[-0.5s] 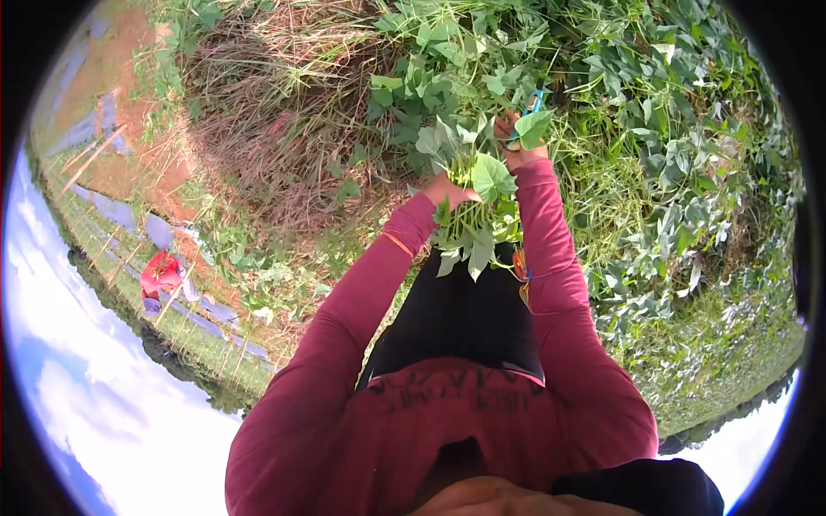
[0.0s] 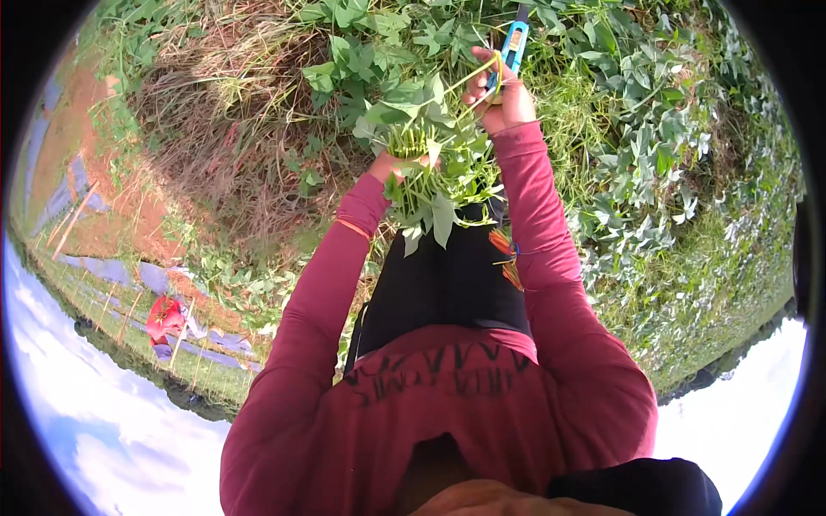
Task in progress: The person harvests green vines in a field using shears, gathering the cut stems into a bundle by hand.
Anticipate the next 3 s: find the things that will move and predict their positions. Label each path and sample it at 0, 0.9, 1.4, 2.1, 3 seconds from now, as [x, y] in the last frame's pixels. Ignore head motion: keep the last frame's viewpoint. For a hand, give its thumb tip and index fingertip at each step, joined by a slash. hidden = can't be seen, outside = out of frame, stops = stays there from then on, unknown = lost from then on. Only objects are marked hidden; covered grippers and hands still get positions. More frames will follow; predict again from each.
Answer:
bundle of green vine stems: [416, 152] [299, 164] [390, 224] [362, 119] [586, 85]
blue shears: [512, 49] [328, 127] [525, 73] [670, 161] [658, 114]
left hand: [419, 160]/[423, 148] [323, 165]/[305, 143] [393, 270]/[393, 240] [342, 110]/[335, 91] [593, 119]/[575, 95]
right hand: [496, 58]/[473, 53] [328, 142]/[331, 140] [504, 82]/[511, 78] [647, 151]/[654, 144] [657, 131]/[664, 123]

